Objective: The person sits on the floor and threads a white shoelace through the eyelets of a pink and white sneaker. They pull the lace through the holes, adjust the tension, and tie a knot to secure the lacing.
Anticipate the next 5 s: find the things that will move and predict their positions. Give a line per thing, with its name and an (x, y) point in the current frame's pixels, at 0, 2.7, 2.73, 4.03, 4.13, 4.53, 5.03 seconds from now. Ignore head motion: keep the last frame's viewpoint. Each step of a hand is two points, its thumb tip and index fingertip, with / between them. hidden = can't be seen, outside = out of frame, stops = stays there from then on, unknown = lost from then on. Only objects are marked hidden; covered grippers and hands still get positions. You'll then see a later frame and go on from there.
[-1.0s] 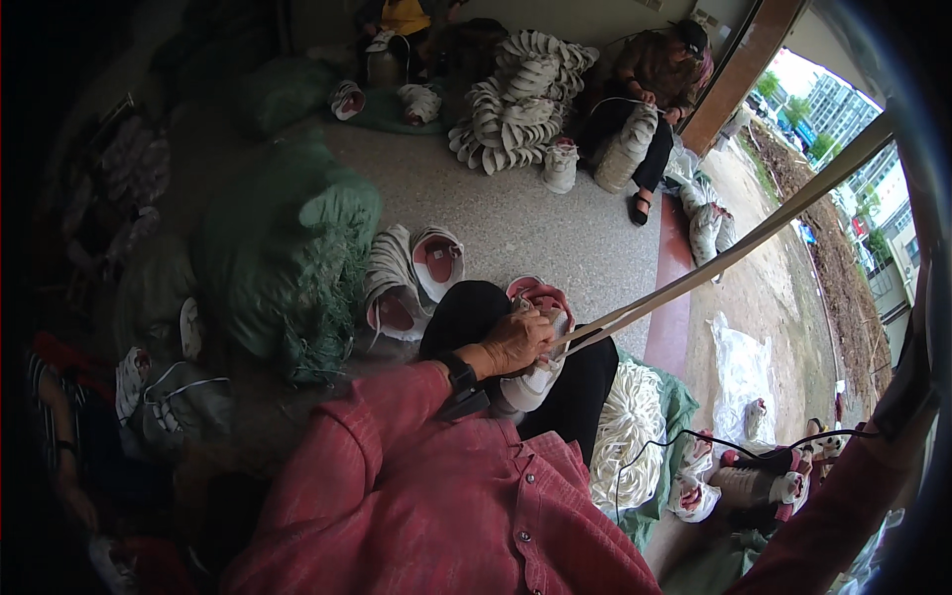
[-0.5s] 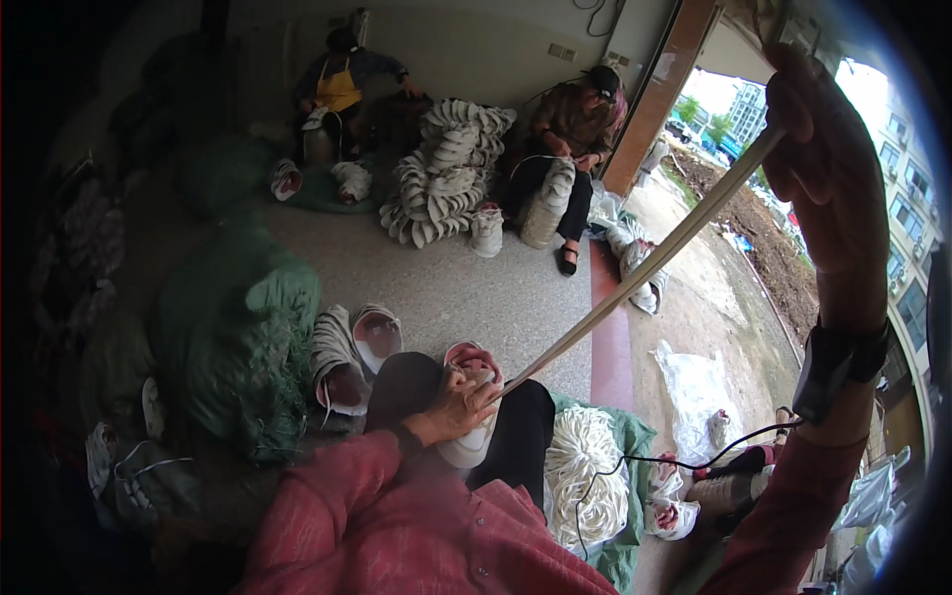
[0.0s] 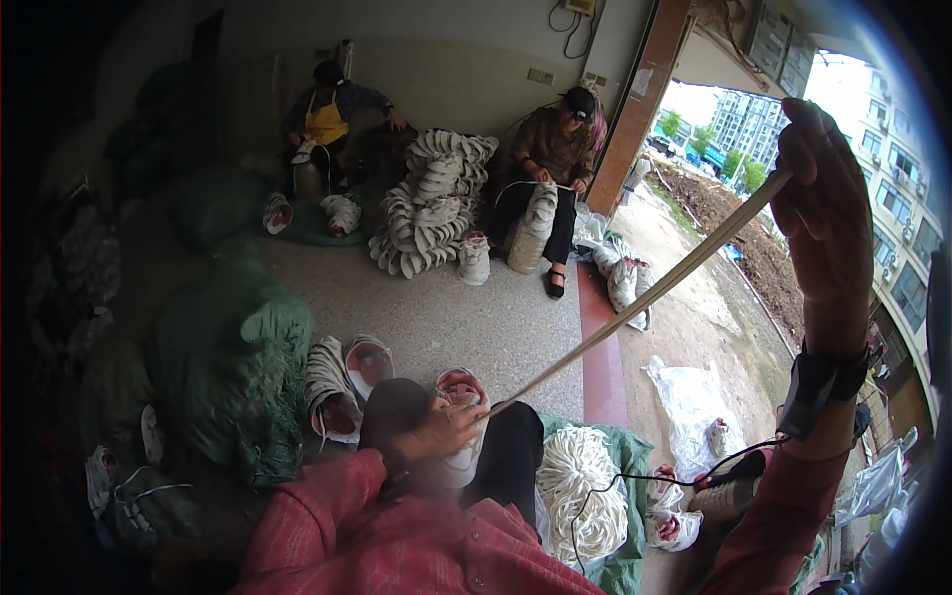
white shoelace: (640, 305) (450, 435) (451, 436) (465, 438) stops
left hand: (474, 436)/(486, 415) (309, 402)/(314, 418) (314, 407)/(315, 421) (452, 423)/(448, 413) (461, 423)/(461, 411) (470, 434)/(472, 427) (471, 437)/(473, 435)
right hand: (826, 133)/(779, 95) (630, 402)/(625, 400) (614, 399)/(609, 398) (567, 477)/(565, 478) (559, 470)/(559, 471) (490, 442)/(489, 438) (486, 446)/(486, 444)

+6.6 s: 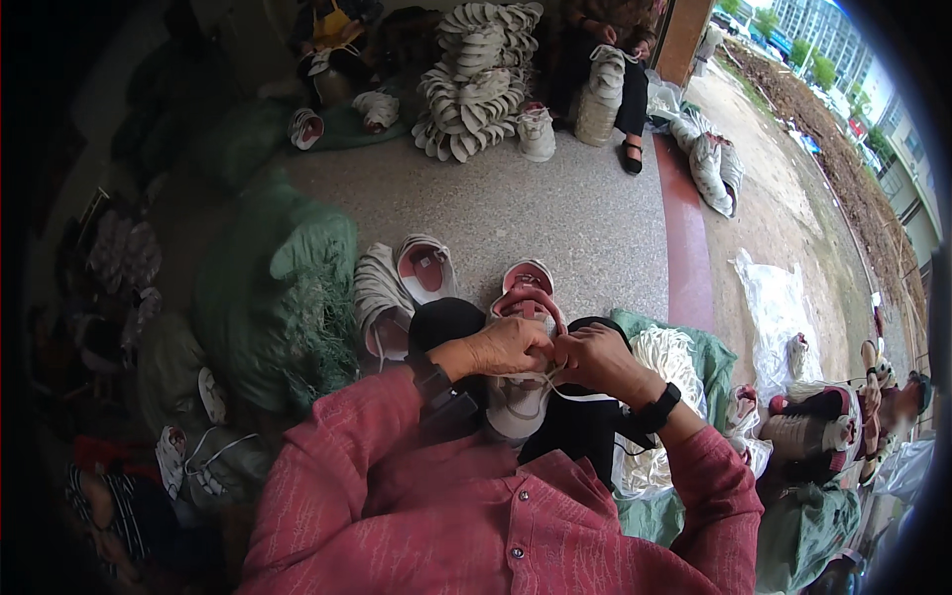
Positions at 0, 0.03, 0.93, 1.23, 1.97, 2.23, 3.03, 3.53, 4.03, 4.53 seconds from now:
white shoelace: (541, 379) (542, 378) (536, 373) (520, 358) (535, 374) (534, 374) (536, 375) (537, 371) (548, 381) (547, 372)
left hand: (539, 368)/(545, 358) (540, 369)/(547, 359) (509, 322)/(501, 320) (325, 207)/(324, 200) (526, 398)/(513, 393) (528, 419)/(523, 411) (482, 404)/(478, 400) (503, 376)/(509, 357) (536, 386)/(537, 378) (540, 397)/(536, 389)
right hand: (558, 379)/(559, 359) (560, 378)/(561, 360) (559, 378)/(561, 362) (553, 374)/(553, 357) (578, 372)/(569, 368) (569, 366)/(562, 367) (575, 373)/(574, 384) (574, 367)/(560, 371) (580, 376)/(567, 380) (558, 382)/(553, 387)

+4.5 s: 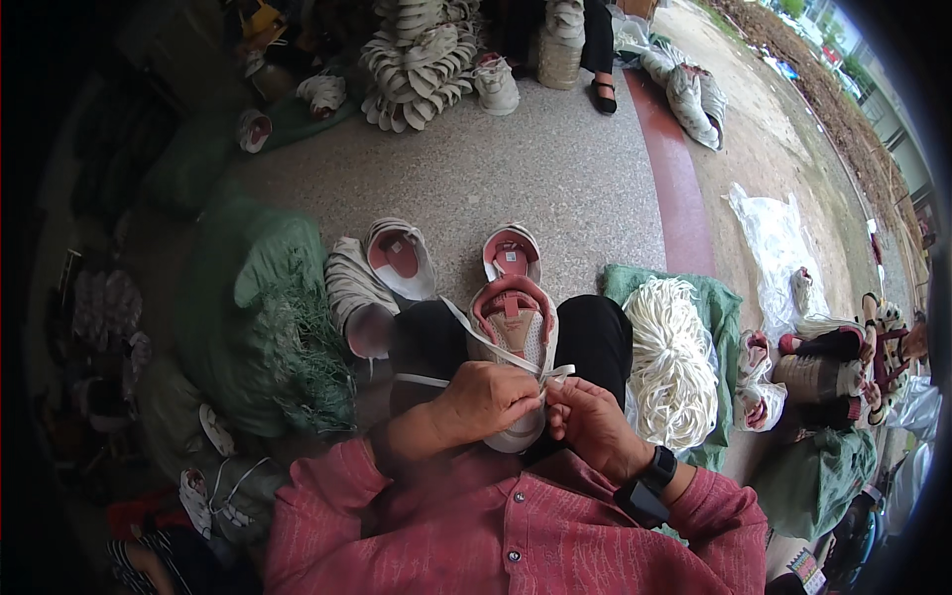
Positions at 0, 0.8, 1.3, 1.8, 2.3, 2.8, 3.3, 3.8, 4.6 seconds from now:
white shoelace: (541, 376) (527, 385) stops
left hand: (537, 406)/(530, 397) (519, 371)/(510, 361) (446, 285)/(441, 304) (468, 361)/(471, 339) (501, 408)/(498, 396) (494, 415)/(488, 402) (492, 411)/(491, 399) (498, 410)/(492, 397) (514, 369)/(520, 344)
right hand: (555, 387)/(550, 390) (560, 368)/(552, 387) (552, 367)/(544, 390) (547, 381)/(545, 378) (544, 383)/(543, 375) (562, 370)/(552, 362) (548, 388)/(543, 379) (565, 395)/(544, 376) (554, 382)/(555, 375)

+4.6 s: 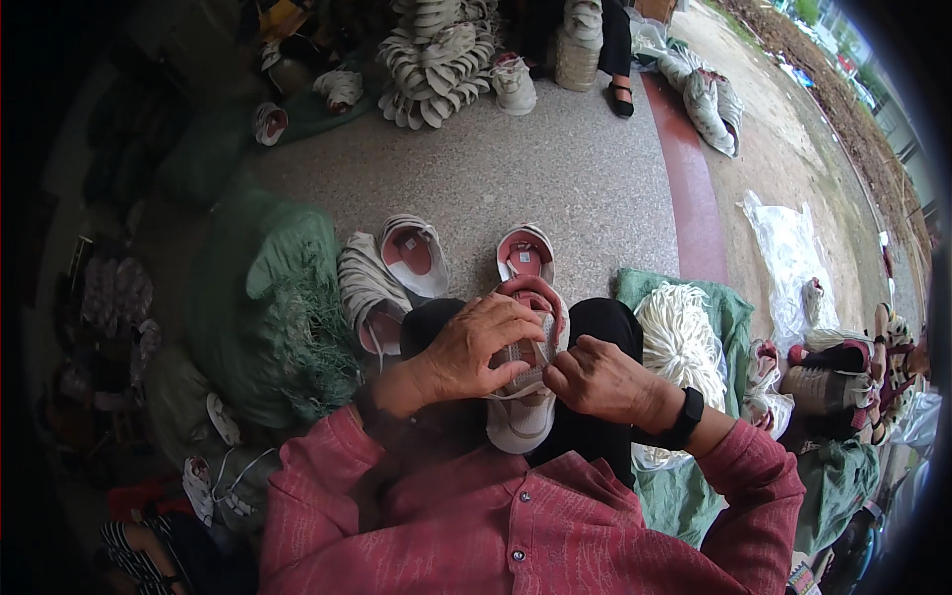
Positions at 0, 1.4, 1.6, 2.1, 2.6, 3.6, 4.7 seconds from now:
white shoelace: (533, 384) (521, 387) (512, 382) (522, 378) (522, 378) (509, 385) (510, 391)
left hand: (525, 370)/(532, 345) (465, 421)/(474, 426) (457, 377)/(478, 367) (388, 354)/(408, 359) (235, 357)/(242, 349) (491, 386)/(487, 384) (502, 381)/(488, 387)
right hand: (564, 384)/(565, 378) (548, 362)/(548, 340) (533, 372)/(531, 345) (534, 364)/(525, 338) (730, 308)/(713, 349) (530, 390)/(535, 373) (525, 396)/(531, 376)

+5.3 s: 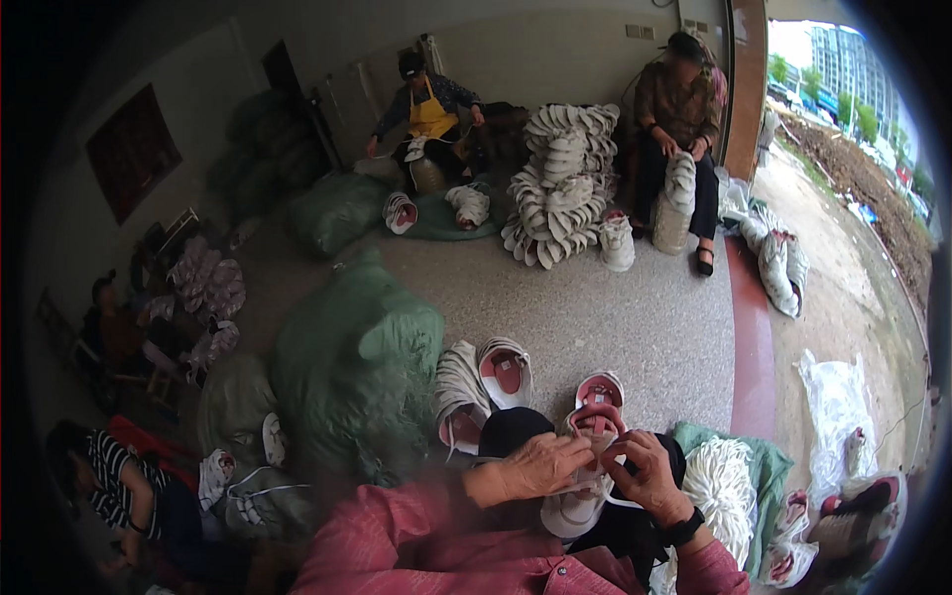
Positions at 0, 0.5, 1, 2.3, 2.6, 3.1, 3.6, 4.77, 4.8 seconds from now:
white shoelace: (583, 488) (570, 487) (575, 487) (596, 483) (601, 478) (599, 486) (605, 478) (593, 475) (595, 475)
left hand: (575, 482)/(588, 456) (563, 484)/(573, 466) (570, 480)/(574, 464) (585, 494)/(577, 478) (568, 502)/(565, 482) (585, 488)/(592, 468) (598, 551)/(593, 539) (568, 453)/(575, 441) (583, 456)/(591, 444)
right hand: (603, 464)/(608, 456) (588, 479)/(583, 469) (583, 477)/(580, 469) (609, 409)/(592, 426) (708, 375)/(710, 384) (849, 411)/(852, 419) (839, 411)/(832, 401) (632, 467)/(629, 471) (626, 475)/(624, 480)

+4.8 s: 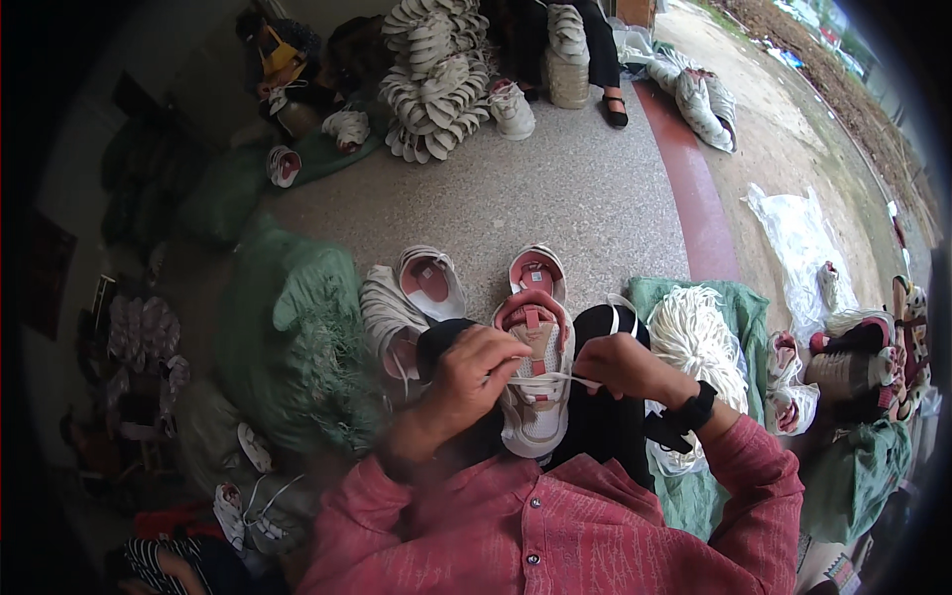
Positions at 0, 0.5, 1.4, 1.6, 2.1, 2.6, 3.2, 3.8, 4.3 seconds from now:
white shoelace: (541, 379) (557, 384) (562, 385) (558, 379) (563, 379) (536, 384) (547, 376) (511, 377) (508, 365)
left hand: (517, 363)/(521, 347) (558, 371)/(558, 361) (552, 375)/(560, 362) (542, 376)/(557, 358) (559, 368)/(562, 355) (482, 349)/(484, 340) (506, 352)/(505, 349) (378, 382)/(380, 377) (501, 415)/(487, 363)
right hand: (580, 367)/(581, 372) (584, 381)/(581, 387) (578, 377)/(570, 348) (580, 374)/(570, 352) (578, 365)/(576, 348) (574, 362)/(571, 349) (575, 364)/(573, 349) (577, 355)/(567, 336) (541, 375)/(540, 351)

